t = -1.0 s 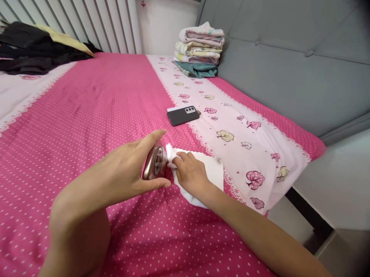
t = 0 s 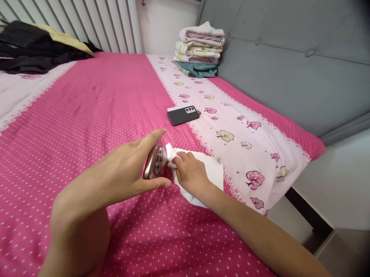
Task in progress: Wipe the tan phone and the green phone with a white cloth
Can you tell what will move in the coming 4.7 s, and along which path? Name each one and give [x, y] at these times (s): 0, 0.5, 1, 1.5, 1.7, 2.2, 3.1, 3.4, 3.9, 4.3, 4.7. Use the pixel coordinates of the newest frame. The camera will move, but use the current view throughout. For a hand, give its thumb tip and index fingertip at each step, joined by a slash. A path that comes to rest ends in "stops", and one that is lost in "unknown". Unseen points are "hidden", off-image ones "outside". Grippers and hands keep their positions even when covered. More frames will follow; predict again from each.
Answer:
white cloth: [194, 171] [194, 171] [194, 171] [194, 171] [194, 171] [194, 171] [194, 171] [194, 171] [194, 169] [172, 154] [188, 165]
left hand: [171, 179]/[165, 135] [172, 178]/[165, 135] [171, 178]/[165, 135] [171, 177]/[165, 134] [171, 178]/[165, 134] [172, 179]/[165, 134] [171, 179]/[165, 135] [171, 179]/[166, 134] [170, 178]/[165, 135] [171, 177]/[167, 138] [168, 173]/[158, 133]
right hand: [180, 167]/[175, 166] [180, 167]/[175, 166] [179, 167]/[175, 166] [180, 167]/[175, 166] [180, 167]/[175, 166] [179, 166]/[175, 166] [180, 166]/[175, 166] [180, 167]/[175, 166] [175, 165]/[166, 159] [175, 163]/[163, 149] [167, 170]/[162, 156]

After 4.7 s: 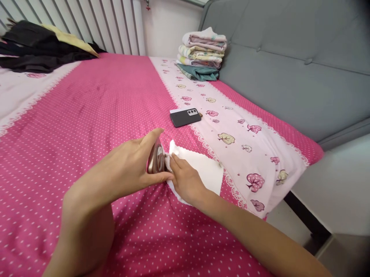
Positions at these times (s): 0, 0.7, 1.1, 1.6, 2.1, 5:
tan phone: [157, 160] [162, 167] [171, 166] [172, 147] [167, 168] hidden
white cloth: [191, 165] [173, 159] [184, 149] [165, 171] [183, 154] hidden
left hand: [174, 173]/[164, 134] [187, 191]/[179, 128] [191, 195]/[182, 126] [173, 182]/[178, 125] [179, 203]/[182, 124] unknown
right hand: [170, 170]/[166, 157] [170, 178]/[160, 155] [190, 157]/[174, 144] [164, 181]/[152, 170] [183, 169]/[174, 142] unknown

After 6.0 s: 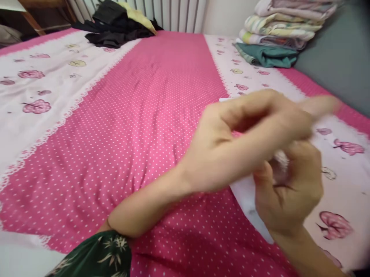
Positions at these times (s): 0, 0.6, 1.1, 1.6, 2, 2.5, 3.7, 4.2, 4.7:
tan phone: hidden [251, 148] [225, 141] [214, 124] [202, 129] [200, 137] [205, 130] [218, 141] [215, 139]
white cloth: hidden [278, 157] [238, 159] [225, 161] [224, 161] [232, 176] [237, 184] [241, 180] [236, 184]

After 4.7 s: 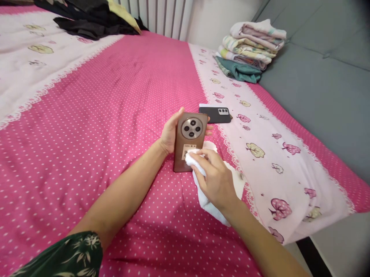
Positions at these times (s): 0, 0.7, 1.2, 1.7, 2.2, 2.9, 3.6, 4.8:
tan phone: [190, 142] [194, 140] [195, 144] [195, 143] [199, 157] [195, 143] [199, 148] [192, 143]
white cloth: [206, 181] [204, 168] [205, 176] [203, 174] [222, 165] [210, 175] [224, 166] [215, 172]
left hand: [184, 104]/[210, 119] [191, 105]/[222, 123] [190, 104]/[217, 118] [188, 103]/[219, 120] [215, 120]/[244, 146] [187, 102]/[216, 122] [199, 110]/[224, 132] [185, 100]/[214, 120]
right hand: [196, 164]/[188, 155] [203, 157]/[197, 146] [192, 167]/[182, 162] [196, 166]/[185, 159] [222, 153]/[219, 137] [192, 169]/[180, 162] [232, 150]/[232, 137] [191, 177]/[181, 174]

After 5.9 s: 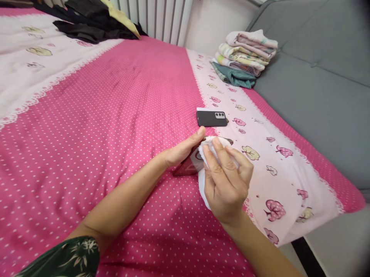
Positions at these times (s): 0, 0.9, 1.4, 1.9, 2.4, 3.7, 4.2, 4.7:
tan phone: [194, 160] [196, 150] [190, 146] [192, 144] [198, 147] [195, 149] [191, 147] [191, 148]
white cloth: [208, 165] [208, 172] [213, 173] [202, 170] [205, 174] [209, 179] [213, 179] [213, 179]
left hand: [206, 123]/[229, 153] [192, 110]/[221, 133] [183, 108]/[209, 125] [187, 108]/[215, 128] [196, 112]/[219, 136] [194, 112]/[216, 131] [189, 112]/[209, 126] [189, 113]/[209, 126]
right hand: [210, 161]/[202, 145] [218, 157]/[210, 141] [195, 170]/[185, 163] [199, 166]/[187, 158] [194, 167]/[182, 160] [215, 160]/[201, 154] [197, 172]/[186, 169] [197, 173]/[186, 172]

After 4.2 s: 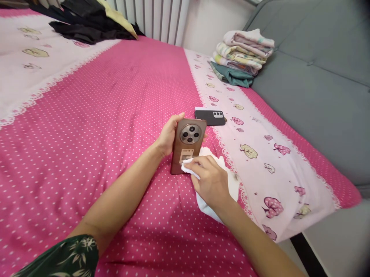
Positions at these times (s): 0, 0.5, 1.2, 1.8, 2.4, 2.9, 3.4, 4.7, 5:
tan phone: [188, 145] [188, 146] [188, 146] [189, 146] [192, 147] [191, 147] [195, 155] [194, 153] [193, 149]
white cloth: [210, 177] [210, 177] [205, 183] [208, 178] [213, 173] [204, 180] [216, 173] [212, 173] [205, 170]
left hand: [185, 111]/[205, 125] [185, 112]/[205, 125] [185, 113]/[204, 126] [187, 113]/[207, 127] [190, 113]/[211, 131] [190, 113]/[210, 131] [206, 125]/[219, 148] [192, 108]/[229, 138] [184, 107]/[219, 128]
right hand: [195, 170]/[184, 167] [194, 171]/[183, 170] [201, 165]/[190, 160] [195, 168]/[185, 166] [184, 172]/[175, 170] [196, 164]/[184, 163] [229, 152]/[223, 140] [222, 151]/[219, 133] [213, 154]/[209, 137]

